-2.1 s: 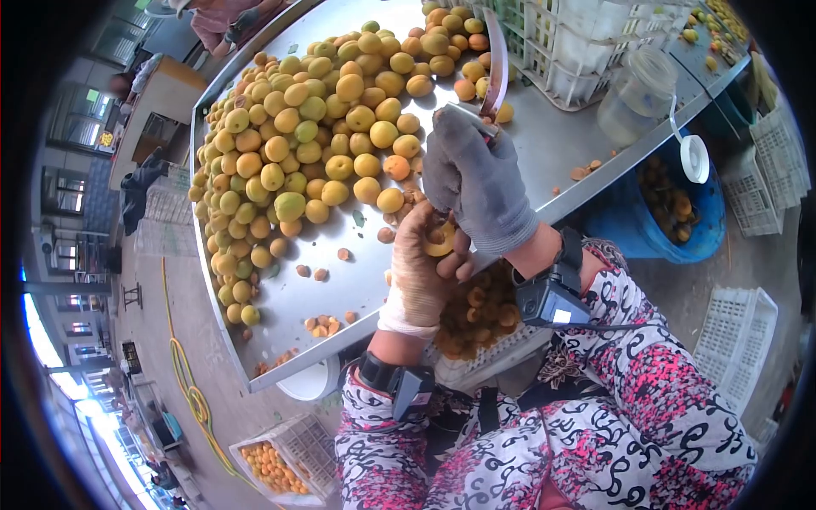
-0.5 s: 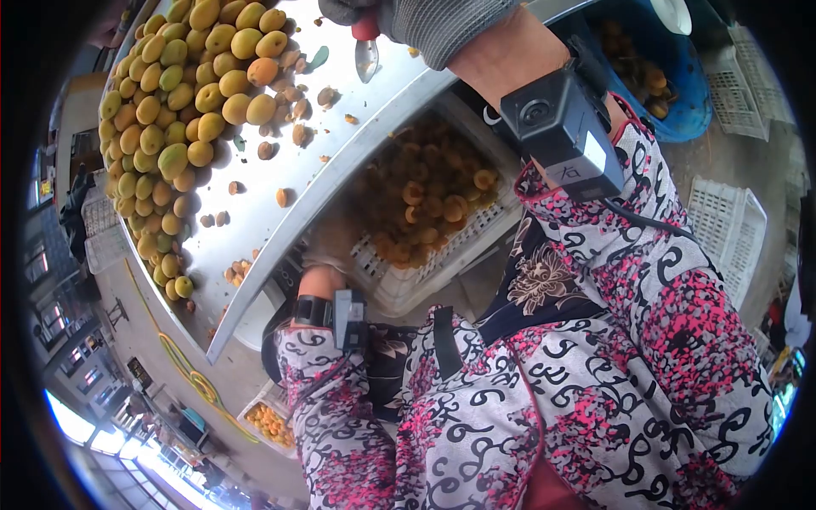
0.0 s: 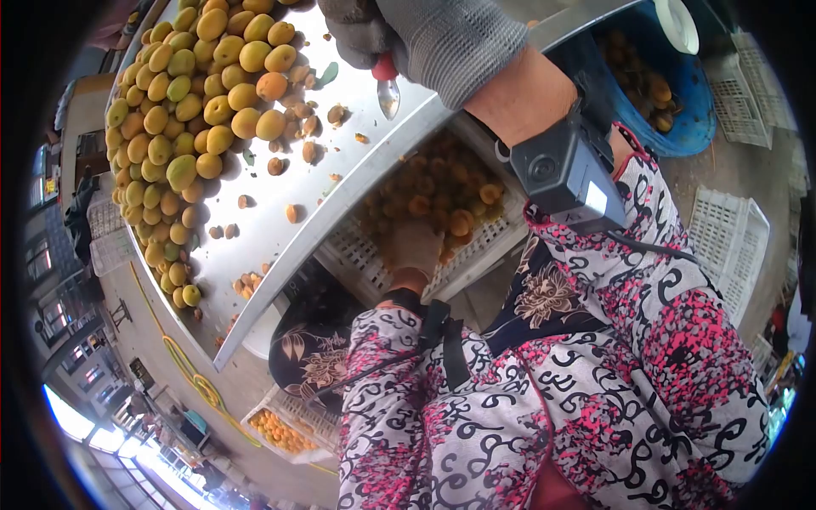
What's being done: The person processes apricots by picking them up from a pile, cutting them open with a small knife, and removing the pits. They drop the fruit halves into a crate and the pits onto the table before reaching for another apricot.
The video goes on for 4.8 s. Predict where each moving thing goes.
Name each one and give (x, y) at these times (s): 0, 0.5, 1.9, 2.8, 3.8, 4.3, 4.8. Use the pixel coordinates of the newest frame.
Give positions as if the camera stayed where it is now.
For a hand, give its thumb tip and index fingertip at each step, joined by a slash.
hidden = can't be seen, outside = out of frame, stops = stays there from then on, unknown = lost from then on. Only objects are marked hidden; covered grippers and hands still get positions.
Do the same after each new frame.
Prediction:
curved knife with red handle and scoop end: (384, 61) (362, 68) (257, 7) (218, 130) (224, 155) (226, 158) (208, 161)
yellow apricot: (219, 110) (219, 110) (201, 108) (199, 185) (242, 188) (243, 186) (172, 219)
left hand: (438, 228)/(430, 227) (433, 227)/(429, 223) (211, 120)/(176, 106) (207, 188)/(173, 162) (256, 198)/(241, 151) (248, 193)/(242, 165) (172, 227)/(153, 182)
right hand: outside (300, 2)/outside (229, 7)/(242, 39) (202, 165)/(225, 140) (213, 181)/(239, 159) (211, 182)/(252, 150) (201, 197)/(231, 167)

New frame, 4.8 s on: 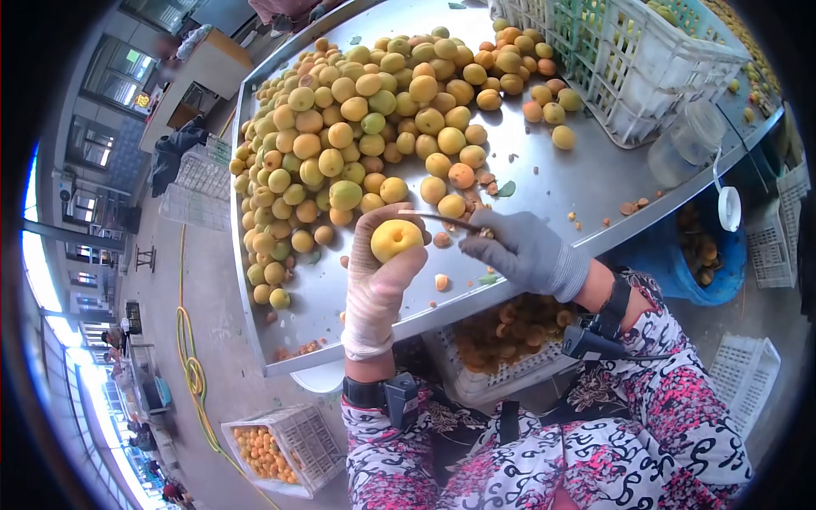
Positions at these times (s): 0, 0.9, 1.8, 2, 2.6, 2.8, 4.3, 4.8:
curved knife with red handle and scoop end: (469, 228) (458, 227) (467, 217) (464, 213) (464, 221) (467, 219) (468, 232) (498, 185)
yellow apricot: (396, 241) (410, 207) (428, 197) (428, 194) (436, 200) (437, 202) (442, 218) (417, 218)
left hand: (421, 250)/(404, 209) (418, 210)/(416, 185) (407, 195)/(438, 178) (410, 191)/(440, 178) (416, 184)/(443, 182) (418, 192)/(437, 186) (439, 217)/(435, 190) (427, 229)/(393, 186)
right hand: (467, 248)/(473, 238) (447, 245)/(446, 233) (450, 229)/(448, 211) (452, 228)/(455, 208) (447, 232)/(459, 216) (452, 231)/(452, 220) (463, 247)/(464, 235) (472, 206)/(477, 193)

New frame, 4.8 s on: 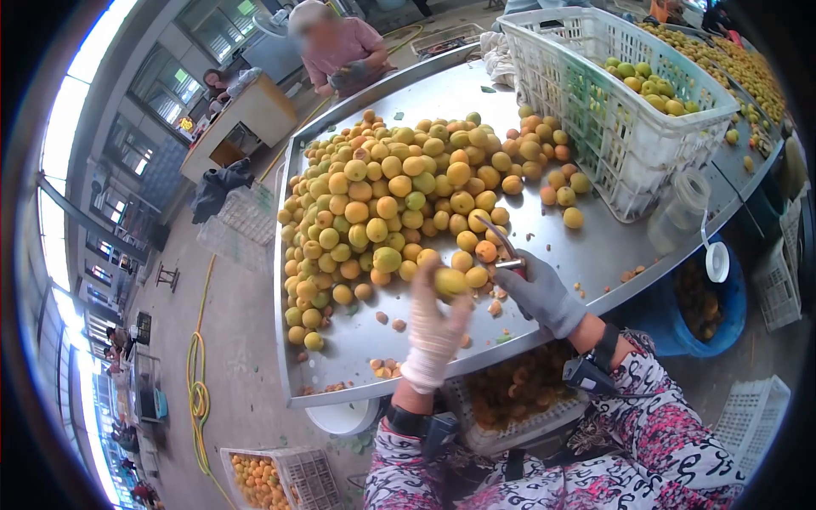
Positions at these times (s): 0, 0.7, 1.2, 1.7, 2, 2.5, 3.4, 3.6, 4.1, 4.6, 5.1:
curved knife with red handle and scoop end: (514, 260) (513, 262) (513, 268) (514, 262) (511, 268) (512, 280) (541, 255) (510, 285) (578, 232) (568, 249) (569, 242)
yellow apricot: (451, 283) (488, 293) (489, 293) (485, 284) (487, 295) (481, 292) (510, 284) (493, 324) (508, 321) (518, 324) (510, 329)
left hand: (458, 291)/(435, 257) (503, 299)/(486, 256) (495, 306)/(486, 268) (494, 293)/(487, 263) (498, 303)/(490, 272) (478, 296)/(480, 272) (513, 347)/(518, 323) (482, 305)/(505, 293) (498, 299)/(520, 298) (504, 296)/(520, 296) (515, 314)/(520, 303)
right hand: (493, 276)/(497, 266) (491, 271)/(487, 261) (490, 283)/(484, 266) (494, 273)/(487, 265) (489, 281)/(485, 276) (486, 290)/(483, 281) (521, 267)/(509, 255) (492, 306)/(476, 296) (560, 221)/(533, 214) (532, 250)/(524, 266) (557, 222)/(558, 260)

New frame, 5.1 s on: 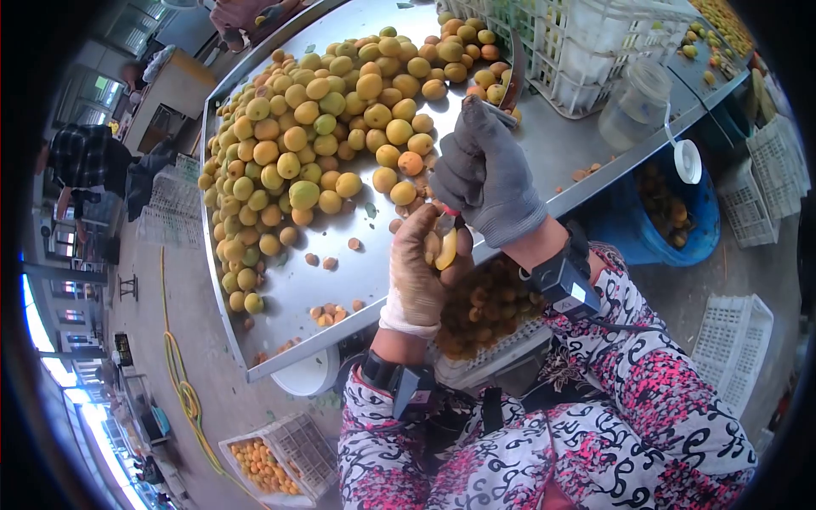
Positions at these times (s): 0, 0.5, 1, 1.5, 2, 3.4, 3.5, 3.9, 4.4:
curved knife with red handle and scoop end: (495, 121) (426, 179) (393, 234) (446, 152) (438, 151) (405, 198) (408, 197) (405, 201) (429, 158)
yellow apricot: (441, 246) (403, 210) (384, 226) (397, 247) hidden hidden hidden hidden hidden
yellow apricot: (348, 185) (348, 185) (348, 185) (348, 185) (349, 184) (395, 222) (396, 222) (393, 225) (367, 220)
left hand: (443, 226)/(449, 212) (374, 187)/(406, 178) (366, 198)/(386, 182) (379, 228)/(408, 215) (356, 186)/(340, 159) (356, 196)/(401, 205) (360, 198)/(400, 200) (361, 202)/(392, 202) (335, 202)/(371, 196)
right hand: (472, 98)/(483, 147) (396, 188)/(403, 171) (394, 240)/(391, 216) (420, 165)/(427, 158) (421, 155)/(417, 162) (394, 213)/(398, 206) (394, 213)/(403, 204) (386, 213)/(401, 204) (408, 170)/(425, 166)

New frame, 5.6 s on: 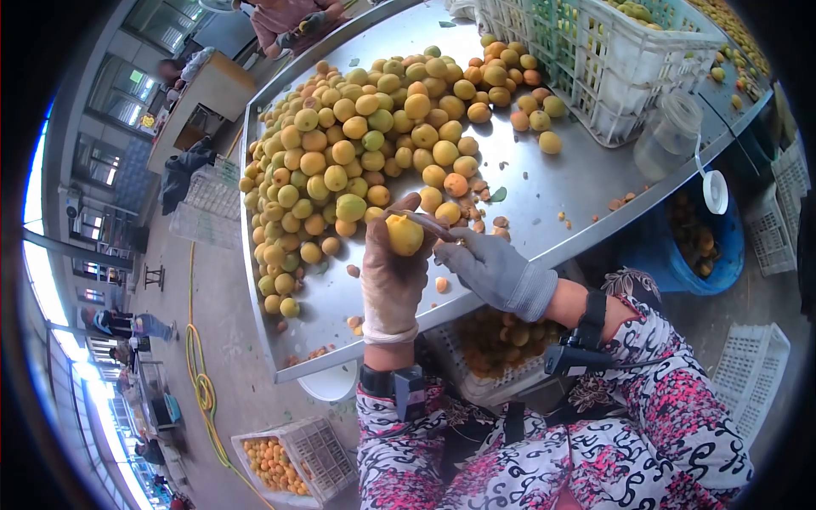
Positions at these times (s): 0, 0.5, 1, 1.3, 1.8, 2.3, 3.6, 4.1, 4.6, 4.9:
curved knife with red handle and scoop end: (446, 235) (439, 239) (442, 238) (445, 230) (445, 237) (438, 238) (496, 185) (460, 203) (548, 143) (547, 165)
yellow apricot: (404, 233) (404, 219) (410, 218) (403, 218) (403, 217) (410, 221) (483, 207) (446, 234) (487, 258) (493, 256)
left hand: (365, 220)/(410, 200) (396, 219)/(417, 201) (405, 216)/(422, 195) (399, 214)/(401, 191) (384, 212)/(407, 199) (388, 207)/(418, 205) (429, 242)/(458, 239) (449, 222)/(460, 209) (473, 229)/(493, 231) (477, 225)/(493, 227)
right hand: (438, 252)/(440, 252) (427, 253)/(430, 245) (430, 253)/(434, 246) (437, 246)/(448, 237) (434, 250)/(445, 246) (426, 253)/(432, 227) (490, 173)/(469, 194) (446, 222)/(440, 206) (524, 134)/(516, 164) (508, 154)/(507, 178)

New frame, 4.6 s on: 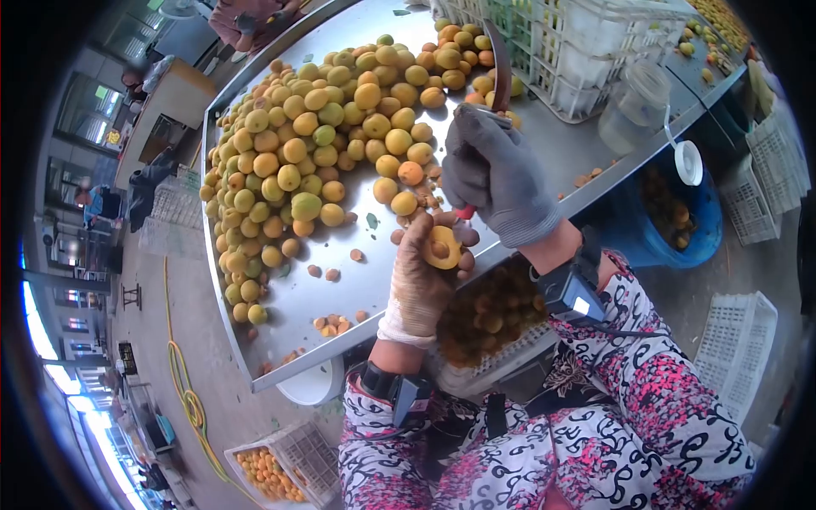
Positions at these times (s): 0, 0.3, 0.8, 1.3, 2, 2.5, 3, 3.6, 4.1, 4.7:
curved knife with red handle and scoop end: (493, 117) (493, 141) (475, 153) (496, 134) (467, 159) (468, 162) (476, 146) (475, 124) (426, 200) (457, 146)
yellow apricot: (441, 247) (449, 245) (448, 247) (450, 242) (451, 246) (448, 248) (448, 247) (439, 241) (395, 231) hidden
left hand: (424, 217)/(447, 218) (429, 213)/(446, 214) (472, 235)/(459, 215) (432, 207)/(446, 208) (450, 223)/(453, 199) (439, 220)/(447, 205) (432, 207)/(454, 214) (424, 202)/(437, 207) (367, 204)/(395, 199) (390, 199)/(376, 196)
right hand: (465, 110)/(459, 144) (447, 133)/(449, 159) (433, 141)/(430, 154) (448, 124)/(447, 144) (411, 164)/(414, 164) (408, 170)/(408, 174) (436, 133)/(429, 154) (446, 108)/(457, 148) (412, 219)/(418, 200) (441, 150)/(444, 166)

